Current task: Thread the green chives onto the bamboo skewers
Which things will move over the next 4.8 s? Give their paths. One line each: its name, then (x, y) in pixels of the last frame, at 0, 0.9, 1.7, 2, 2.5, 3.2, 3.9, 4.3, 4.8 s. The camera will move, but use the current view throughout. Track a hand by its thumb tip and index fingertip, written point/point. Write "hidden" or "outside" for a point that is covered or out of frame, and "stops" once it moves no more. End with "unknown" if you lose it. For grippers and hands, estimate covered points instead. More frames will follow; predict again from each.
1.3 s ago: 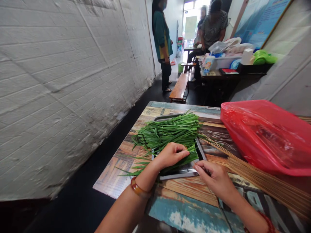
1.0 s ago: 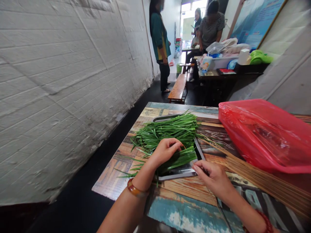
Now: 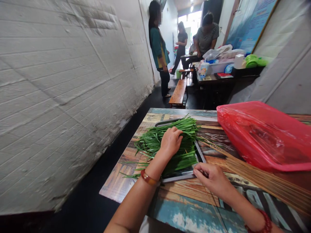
bamboo skewer: (204, 176) (204, 174) (201, 169) stops
left hand: (182, 137)/(184, 134) (181, 146)/(181, 148) (182, 148)/(183, 150) stops
right hand: (196, 170)/(197, 178) (197, 169)/(196, 176) (198, 167)/(193, 167) stops

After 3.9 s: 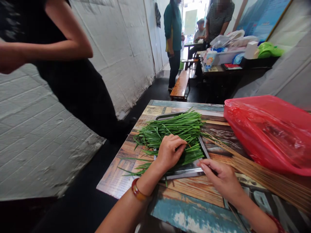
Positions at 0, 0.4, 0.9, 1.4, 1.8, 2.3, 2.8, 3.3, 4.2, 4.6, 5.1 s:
bamboo skewer: (206, 168) (206, 168) (205, 167) (206, 167) (205, 168) (206, 169) (205, 183) (205, 183) (205, 168) stops
small bunch of green chives: (178, 160) (179, 159) (179, 160) (179, 160) (179, 161) (178, 160) (172, 169) (172, 170) (178, 159) stops
left hand: (186, 145)/(187, 146) (185, 145)/(188, 145) (186, 145)/(188, 147) (188, 148)/(192, 149) (191, 149)/(187, 159) (183, 143)/(186, 146) (178, 140)/(181, 138) (185, 150)/(185, 151) (184, 143)/(186, 145) stops
right hand: (202, 165)/(197, 166) (203, 165)/(197, 167) (203, 165)/(197, 166) (203, 164)/(198, 167) (201, 165)/(196, 167) (201, 167)/(199, 172) (198, 182)/(202, 192) (198, 182)/(200, 190) (203, 166)/(197, 167) stops

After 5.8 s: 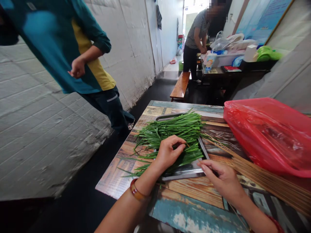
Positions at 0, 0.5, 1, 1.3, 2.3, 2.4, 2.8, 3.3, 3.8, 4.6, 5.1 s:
bamboo skewer: (205, 168) (205, 168) (205, 167) (206, 169) (206, 178) (206, 178) (207, 175) (206, 170) stops
left hand: (184, 145)/(186, 145) (185, 146)/(187, 148) (187, 148)/(191, 150) (189, 150)/(189, 156) (185, 148)/(185, 148) (183, 146)/(184, 147) (179, 143)/(182, 142) (183, 142)/(182, 145) (185, 143)/(184, 147) (183, 143)/(184, 145) (180, 144)/(183, 146)
right hand: (203, 167)/(198, 166) (202, 166)/(197, 166) (203, 165)/(198, 166) (202, 166)/(198, 169) (200, 174)/(201, 184) (200, 174)/(201, 184) (200, 172)/(201, 181) (203, 167)/(200, 173) (203, 166)/(198, 168) (203, 167)/(197, 164) (203, 167)/(197, 165)

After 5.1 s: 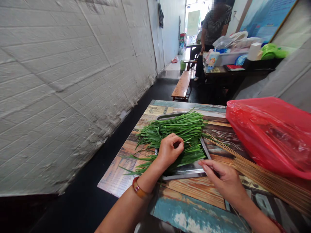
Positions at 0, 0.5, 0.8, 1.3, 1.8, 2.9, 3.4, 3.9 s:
left hand: (182, 144)/(184, 146) (183, 143)/(183, 146) (185, 144)/(186, 145) (186, 145)/(187, 147) (186, 144)/(188, 147) (189, 146)/(192, 149) (188, 146)/(187, 154) (191, 152)/(190, 158)
right hand: (205, 167)/(198, 165) (205, 167)/(199, 164) (204, 166)/(199, 164) (204, 167)/(197, 164) (204, 166)/(197, 164) (204, 165)/(199, 166) (203, 167)/(199, 169) (202, 168)/(201, 175)

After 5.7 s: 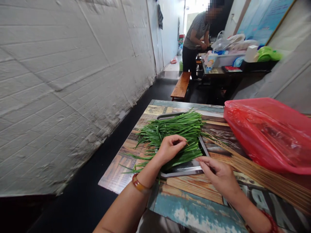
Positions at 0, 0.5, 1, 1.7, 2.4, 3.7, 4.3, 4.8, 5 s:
bamboo skewer: (205, 166) (206, 165) (205, 165) (205, 164) (204, 167) (206, 174) stops
left hand: (187, 143)/(188, 144) (187, 143)/(187, 144) (186, 142)/(188, 143) (188, 144)/(191, 147) (190, 145)/(181, 152) (184, 145)/(184, 146) (182, 141)/(184, 139) (183, 140)/(182, 143) (182, 139)/(182, 142)
right hand: (202, 163)/(196, 161) (203, 163)/(197, 161) (204, 163)/(197, 161) (203, 161)/(198, 163) (201, 163)/(198, 166) (201, 174)/(202, 181) stops

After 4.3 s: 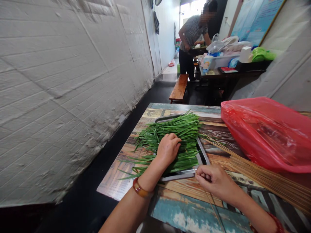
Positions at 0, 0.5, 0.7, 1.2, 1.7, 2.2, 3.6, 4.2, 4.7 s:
bamboo skewer: (205, 177) (204, 177) (205, 176) (205, 176) (205, 176) (204, 175) (204, 168) stops
left hand: (180, 144)/(182, 142) (181, 143)/(180, 146) (180, 142)/(180, 145) (179, 144)/(181, 145) (178, 142)/(180, 141) (175, 141)/(181, 132) (182, 143)/(183, 144) stops
right hand: (199, 175)/(200, 184) (199, 175)/(200, 183) (200, 175)/(200, 183) (199, 175)/(201, 183) (199, 175)/(201, 183) (199, 174)/(200, 182) (201, 166)/(196, 166) stops

